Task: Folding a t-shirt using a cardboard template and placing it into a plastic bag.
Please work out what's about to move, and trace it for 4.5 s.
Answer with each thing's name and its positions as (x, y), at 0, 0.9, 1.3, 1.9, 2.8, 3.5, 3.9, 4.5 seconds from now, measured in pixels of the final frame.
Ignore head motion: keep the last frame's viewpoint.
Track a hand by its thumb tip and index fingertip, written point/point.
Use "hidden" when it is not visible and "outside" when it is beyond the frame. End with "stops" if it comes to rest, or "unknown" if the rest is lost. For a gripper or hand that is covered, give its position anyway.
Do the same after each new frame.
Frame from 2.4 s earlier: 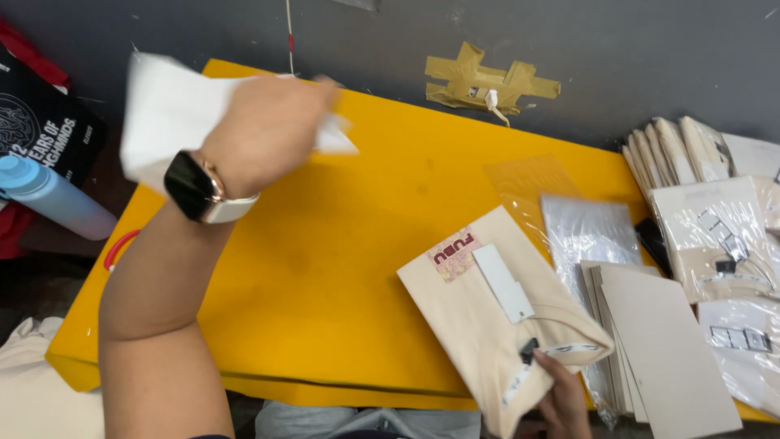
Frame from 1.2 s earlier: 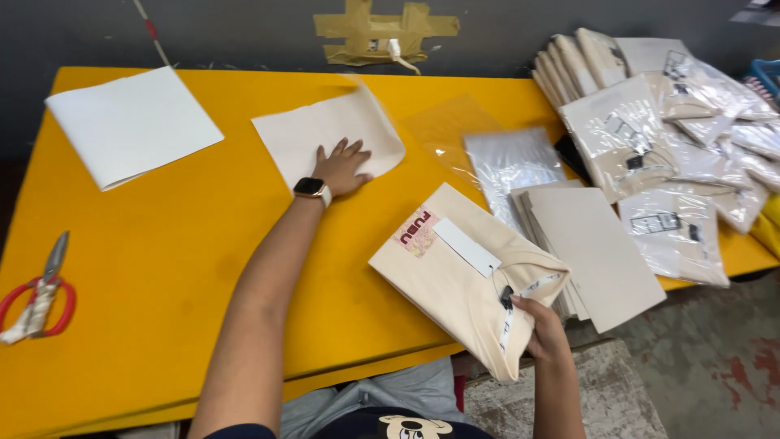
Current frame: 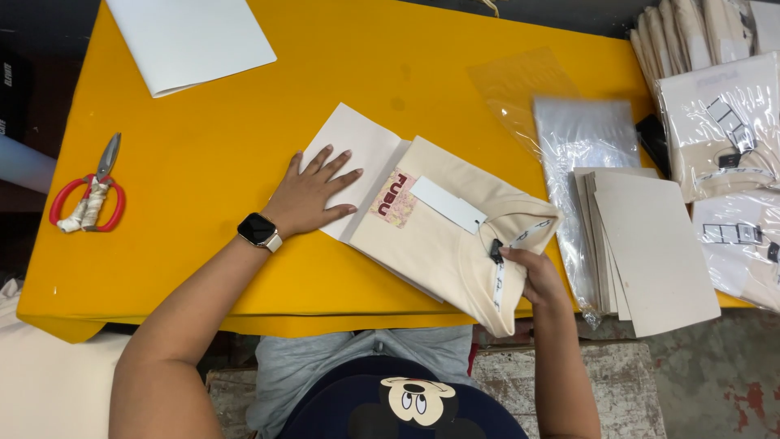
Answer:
folded cream t-shirt: (453, 232) (446, 232) (431, 235) (450, 250) (451, 248) (444, 244) (445, 232) (403, 223)
white tissue paper sheet: (353, 168) (352, 170) (346, 174) (413, 209) (413, 223) (412, 220) (413, 206) (389, 176)
clear plastic bag: (522, 93) (522, 93) (522, 93) (522, 93) (522, 93) (531, 87) (472, 66) (369, 57)
left hand: (358, 208)/(360, 175) (357, 209)/(360, 177) (327, 169)/(296, 153) (443, 247)/(446, 245) (425, 157)/(424, 124) (488, 131)/(488, 104) (423, 79)/(426, 73) (424, 116)/(442, 97)
right hand: (503, 251)/(500, 231) (485, 243)/(490, 233) (486, 214)/(496, 200) (484, 206)/(489, 205) (420, 233)/(434, 188) (423, 237)/(435, 186) (423, 226)/(440, 177) (385, 191)/(401, 164)

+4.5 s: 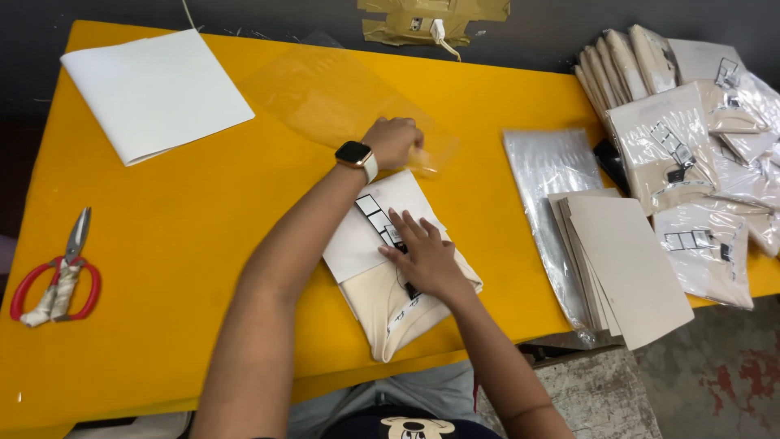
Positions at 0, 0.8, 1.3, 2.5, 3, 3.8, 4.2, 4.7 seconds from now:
white tissue paper sheet: (380, 223) (372, 225) (372, 225) (372, 225) (372, 225) (372, 225) (366, 224) (356, 231)
clear plastic bag: (347, 107) (326, 113) (390, 46) (354, 121) (366, 71) (342, 110) (360, 122) (337, 147)
left hand: (404, 158)/(419, 139) (322, 178)/(329, 158) (296, 61)/(308, 64) (296, 176)/(304, 170) (284, 71)/(298, 56) (316, 165)/(319, 170) (302, 192)/(306, 190) (283, 232)/(288, 230)
right hand: (381, 241)/(392, 210) (386, 148)/(387, 126) (446, 61)/(432, 61) (421, 168)/(414, 158) (407, 55)/(432, 54) (401, 168)/(387, 148) (406, 209)/(389, 191) (397, 216)/(377, 200)

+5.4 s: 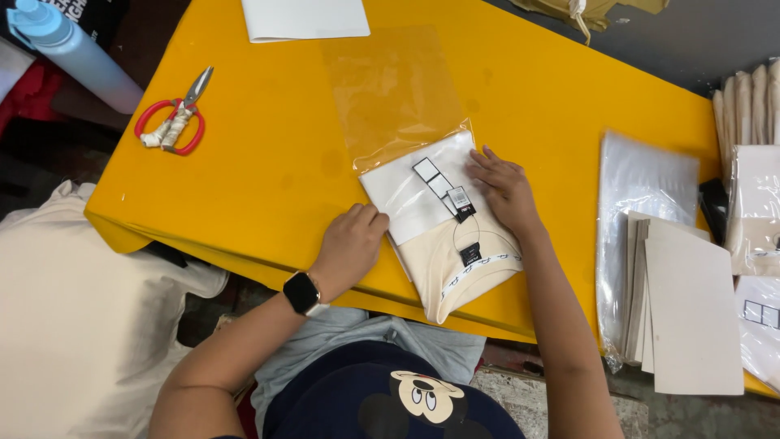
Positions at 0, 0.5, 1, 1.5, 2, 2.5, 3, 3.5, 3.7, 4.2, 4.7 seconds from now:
folded cream t-shirt: (444, 227) (455, 232) (440, 181) (431, 187) (412, 151) (397, 147) (412, 169) (423, 226) (424, 228) (454, 176) (482, 128)
white tissue paper sheet: (420, 185) (445, 191) (423, 146) (408, 153) (388, 112) (362, 115) (369, 161) (422, 263) (423, 264) (437, 224) (483, 101)
clear plastic bag: (408, 132) (432, 165) (425, 161) (413, 161) (416, 171) (425, 165) (434, 173) (421, 206) (423, 209) (458, 160) (480, 135)
left hand: (378, 224)/(382, 223) (419, 269)/(428, 260) (431, 286)/(438, 277) (482, 271)/(502, 244) (487, 300)/(508, 283) (331, 109)/(319, 75) (390, 132)/(373, 98) (372, 146)/(354, 152) (369, 145)/(356, 142) (405, 76)/(390, 50) (408, 167)/(423, 158)
right hand: (482, 183)/(463, 168) (497, 304)/(510, 236) (494, 244)/(526, 247) (509, 274)/(484, 256) (480, 237)/(453, 207) (521, 256)/(538, 241) (454, 147)/(466, 122) (502, 183)/(500, 187) (487, 147)/(481, 160) (549, 108)/(555, 111) (542, 191)/(540, 191)

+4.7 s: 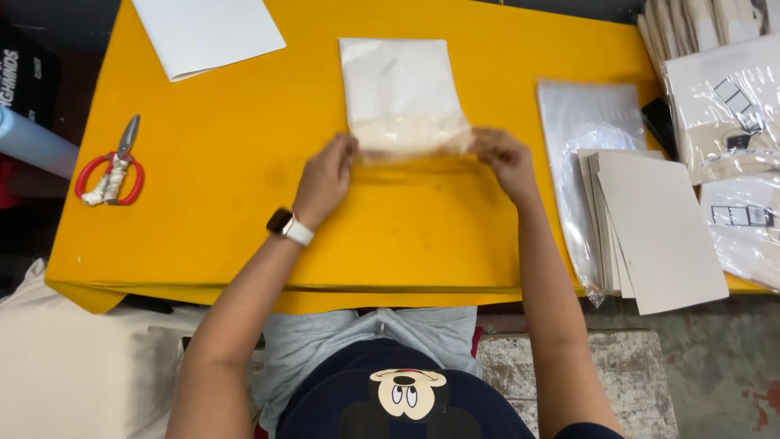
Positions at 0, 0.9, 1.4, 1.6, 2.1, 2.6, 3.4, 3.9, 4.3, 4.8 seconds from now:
white tissue paper sheet: (399, 77) (398, 80) (398, 80) (398, 80) (402, 83) (415, 74) (413, 93) stops
clear plastic bag: (406, 110) (409, 136) (407, 136) (406, 136) (409, 143) (416, 136) (418, 130) (417, 134) (417, 147) (417, 152)
left hand: (345, 157)/(355, 145) (427, 173)/(433, 168) (442, 171)/(441, 168) (434, 149)/(435, 136) (420, 149)/(411, 117) (401, 136)/(401, 102) (376, 133)/(375, 110) (392, 169)/(398, 135) (394, 178)/(399, 139) (392, 176)/(399, 139)
right hand: (483, 149)/(481, 148) (431, 210)/(424, 198) (425, 190)/(432, 176) (424, 185)/(430, 169) (454, 156)/(451, 132) (445, 136)/(447, 108) (416, 186)/(411, 173) (374, 232)/(371, 227) (363, 232)/(360, 227) (584, 325)/(581, 325)

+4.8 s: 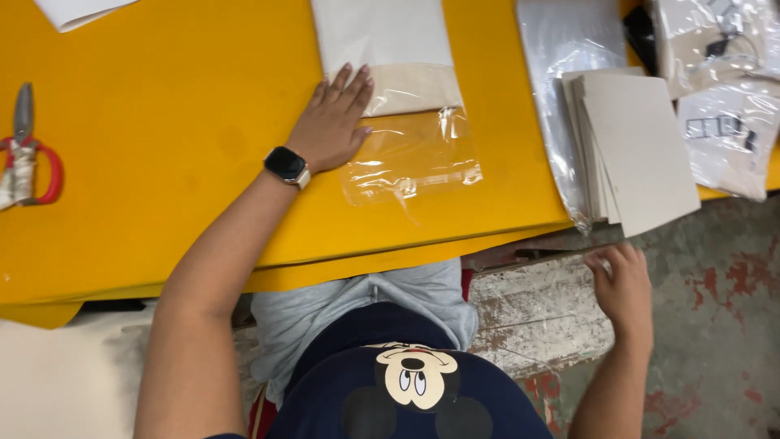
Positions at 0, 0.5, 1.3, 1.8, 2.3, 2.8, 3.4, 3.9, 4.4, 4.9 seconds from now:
folded cream t-shirt: (388, 55) (388, 55) (383, 49) (389, 124) (390, 137) (384, 131) (379, 122) (376, 132) (379, 143) (376, 147)
white tissue paper sheet: (381, 33) (381, 33) (380, 20) (382, 97) (385, 111) (379, 106) (375, 97) (374, 103) (375, 115) (372, 120)
clear plastic bag: (396, 98) (396, 97) (395, 90) (394, 147) (394, 144) (385, 132) (380, 123) (378, 133) (379, 143) (376, 147)
left hand: (371, 128)/(374, 83) (370, 130)/(371, 83) (362, 158)/(364, 114) (346, 290)/(371, 220) (360, 235)/(372, 217) (326, 178)/(330, 182) (317, 170)/(311, 164) (393, 160)/(375, 114) (392, 176)/(382, 99) (380, 132)/(369, 84)
right hand: (580, 259)/(577, 259) (447, 225)/(447, 225) (466, 129)/(445, 110) (467, 219)/(452, 203) (481, 194)/(463, 198) (469, 149)/(458, 163) (452, 138)/(446, 153) (451, 163)/(450, 172) (386, 114)/(377, 77) (398, 103)/(384, 86)

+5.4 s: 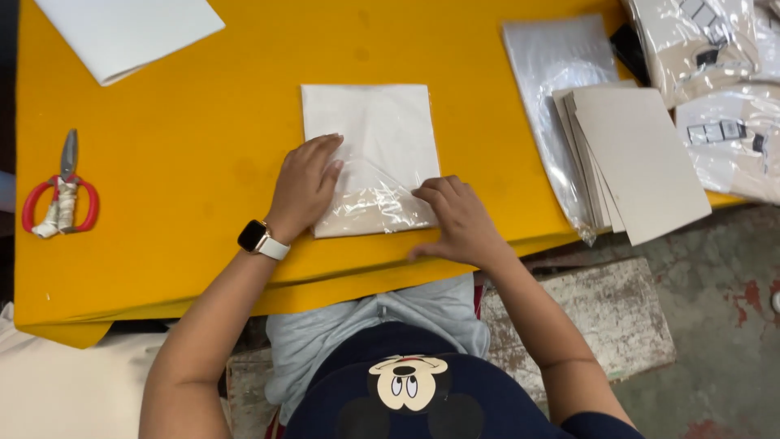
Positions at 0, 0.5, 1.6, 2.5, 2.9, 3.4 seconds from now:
folded cream t-shirt: (372, 161) (371, 158) (371, 159) (383, 133) (377, 142) (400, 177)
white tissue paper sheet: (369, 137) (366, 134) (366, 133) (376, 183) (373, 182) (395, 207)
clear plastic bag: (372, 161) (371, 158) (371, 159) (383, 136) (377, 143) (400, 179)
left hand: (337, 158)/(342, 137) (355, 182)/(348, 151) (369, 146)/(359, 112) (242, 146)/(251, 111) (380, 145)/(373, 110) (396, 166)/(391, 131)
right hand: (408, 254)/(420, 184) (439, 168)/(453, 175) (372, 139)/(366, 108) (522, 137)/(522, 103) (387, 145)/(385, 113) (440, 192)/(449, 169)

